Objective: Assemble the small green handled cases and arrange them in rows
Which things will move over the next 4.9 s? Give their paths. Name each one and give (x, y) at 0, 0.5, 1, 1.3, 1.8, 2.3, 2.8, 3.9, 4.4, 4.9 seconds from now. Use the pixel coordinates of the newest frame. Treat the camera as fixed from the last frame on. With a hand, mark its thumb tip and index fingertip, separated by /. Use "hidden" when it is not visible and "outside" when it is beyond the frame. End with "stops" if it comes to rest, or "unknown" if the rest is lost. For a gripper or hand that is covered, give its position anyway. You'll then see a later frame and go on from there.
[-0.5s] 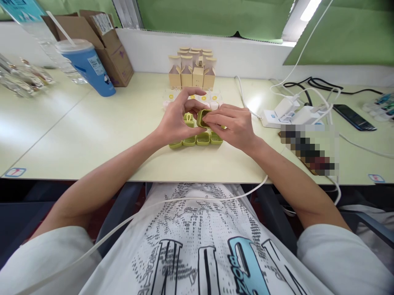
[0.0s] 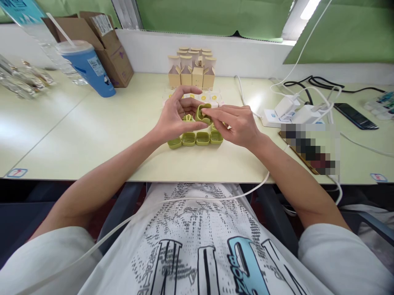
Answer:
small green case: (204, 113) (207, 114) (207, 109) (207, 110) (208, 105) (210, 106) (214, 104) (206, 116) (200, 122) (200, 124)
small yellow loop handle: hidden hidden hidden (204, 120) (203, 116) (203, 112) hidden hidden hidden hidden
left hand: (208, 130)/(199, 97) (210, 114)/(200, 112) (208, 106)/(199, 115) (206, 103)/(201, 119) (208, 107)/(199, 111) (211, 111)/(201, 120) (213, 110)/(200, 122) (197, 103)/(192, 104) (193, 125)/(191, 120) (191, 123)/(191, 121)
right hand: (213, 118)/(198, 113) (207, 122)/(204, 119) (204, 120)/(208, 113) (202, 120)/(211, 105) (201, 117)/(215, 106) (202, 118)/(214, 116) (205, 111)/(217, 120) (197, 122)/(207, 115) (191, 123)/(204, 121) (192, 125)/(202, 123)

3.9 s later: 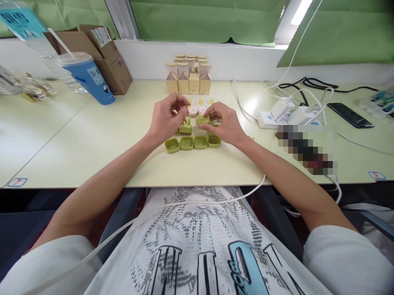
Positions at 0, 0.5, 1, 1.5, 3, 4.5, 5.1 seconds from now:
small green case: (203, 120) (198, 127) (198, 128) stops
small green case: (214, 131) (214, 131) (214, 131) (214, 131) (214, 131) (198, 120) (198, 122)
small yellow loop handle: hidden hidden hidden (235, 130) (224, 127) (205, 111) (200, 121)
left hand: (194, 108)/(189, 109) (191, 129)/(189, 124) (189, 127)/(189, 126) (201, 131)/(197, 130) (204, 133)/(195, 139) (206, 131)/(203, 113) (206, 134)/(207, 117)
right hand: (195, 126)/(205, 119) (189, 128)/(202, 124) (191, 129)/(200, 127) (233, 108)/(233, 111) (225, 127)/(223, 132) (205, 114)/(205, 112) (204, 123)/(200, 124)

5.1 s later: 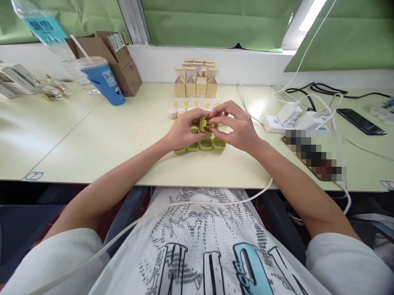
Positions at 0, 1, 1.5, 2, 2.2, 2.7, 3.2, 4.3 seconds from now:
left hand: (212, 136)/(214, 119) (211, 127)/(211, 129) (212, 128)/(210, 132) (210, 119)/(208, 131) (210, 117)/(209, 130) (211, 118)/(207, 126) (213, 115)/(205, 122) (208, 114)/(202, 115)
right hand: (211, 125)/(207, 126) (212, 123)/(208, 125) (208, 128)/(205, 128) (208, 126)/(208, 122) (207, 127)/(209, 111) (209, 123)/(206, 116) (210, 123)/(207, 120) (206, 129)/(213, 121)

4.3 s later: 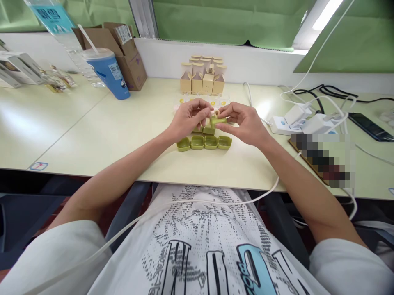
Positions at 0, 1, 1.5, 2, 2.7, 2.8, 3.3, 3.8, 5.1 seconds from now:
small green case: (217, 121) (223, 127) stops
small green case: (183, 144) (183, 144) (183, 144) (187, 128) (209, 125) (209, 125) (211, 126) (212, 135) (211, 133)
small yellow loop handle: (217, 113) (221, 119) (222, 122) (222, 122) hidden hidden hidden hidden hidden
small yellow loop handle: hidden hidden (250, 138) (249, 110) (214, 124) (212, 126) (213, 125) hidden hidden
left hand: (215, 112)/(209, 112) (207, 127)/(207, 128) (192, 150)/(185, 133) (188, 138)/(192, 130) (217, 139)/(216, 113) (218, 139)/(215, 112) (219, 139)/(215, 113) (213, 145)/(220, 120) (210, 138)/(219, 114)
right hand: (213, 127)/(221, 120) (218, 129)/(225, 128) (248, 137)/(256, 134) (244, 110)/(248, 114) (215, 125)/(209, 126) (214, 125)/(208, 129) (217, 123)/(211, 130) (217, 132)/(212, 135) (218, 133)/(213, 140)

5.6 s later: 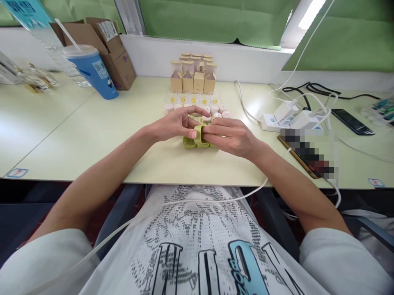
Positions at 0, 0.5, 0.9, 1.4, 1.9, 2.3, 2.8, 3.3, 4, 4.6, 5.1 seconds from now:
small green case: (201, 134) (200, 127) (201, 129) (206, 123) (205, 119) (208, 110) (210, 111) (220, 106) (171, 138) (166, 139) (174, 135)
small green case: (189, 143) (189, 143) (189, 143) (189, 143) (189, 143) (189, 143) (189, 143) (189, 143) (189, 143) (179, 145) (190, 147)
small yellow loop handle: hidden hidden hidden hidden hidden hidden hidden (208, 110) (182, 123) (166, 130) (175, 126)
left hand: (201, 141)/(208, 118) (202, 124)/(209, 115) (203, 126)/(210, 116) (203, 122)/(208, 112) (201, 115)/(203, 112) (205, 118)/(206, 109) (206, 119)/(203, 111) (212, 117)/(207, 109) (172, 133)/(164, 134) (170, 132)/(159, 133) (176, 129)/(171, 131)
right hand: (206, 133)/(205, 141) (207, 130)/(198, 133) (206, 130)/(199, 134) (211, 127)/(202, 123) (205, 128)/(202, 126) (208, 122)/(210, 118) (204, 125)/(206, 103) (208, 120)/(216, 96) (238, 123)/(249, 122) (189, 156)/(176, 149) (191, 153)/(189, 153)

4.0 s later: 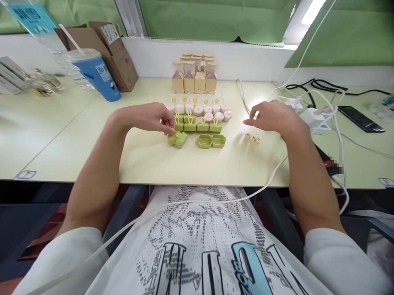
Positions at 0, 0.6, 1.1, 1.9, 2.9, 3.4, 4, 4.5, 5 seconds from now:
small green case: (182, 140) (181, 146) (192, 148) (194, 144) (206, 125) (206, 132) (207, 135) (209, 130) (210, 118)
small yellow loop handle: (183, 123) (167, 131) (176, 127) hidden hidden hidden hidden hidden hidden
small yellow loop handle: (247, 136) (247, 136) (247, 136) (247, 136) (215, 118) (209, 132) (210, 129) (211, 127) (210, 122)
left hand: (174, 134)/(166, 135) (171, 133)/(161, 134) (178, 130)/(173, 131) (197, 151)/(191, 150) (206, 137)/(210, 113) (205, 138)/(212, 114) (206, 127)/(214, 116) (207, 118)/(212, 117) (205, 113)/(208, 113)
right hand: (240, 122)/(251, 121) (191, 157)/(178, 150) (193, 154)/(191, 153) (245, 136)/(246, 134) (215, 122)/(213, 122) (212, 130)/(208, 135) (208, 132)/(205, 132) (207, 129)/(203, 124) (208, 132)/(207, 119)

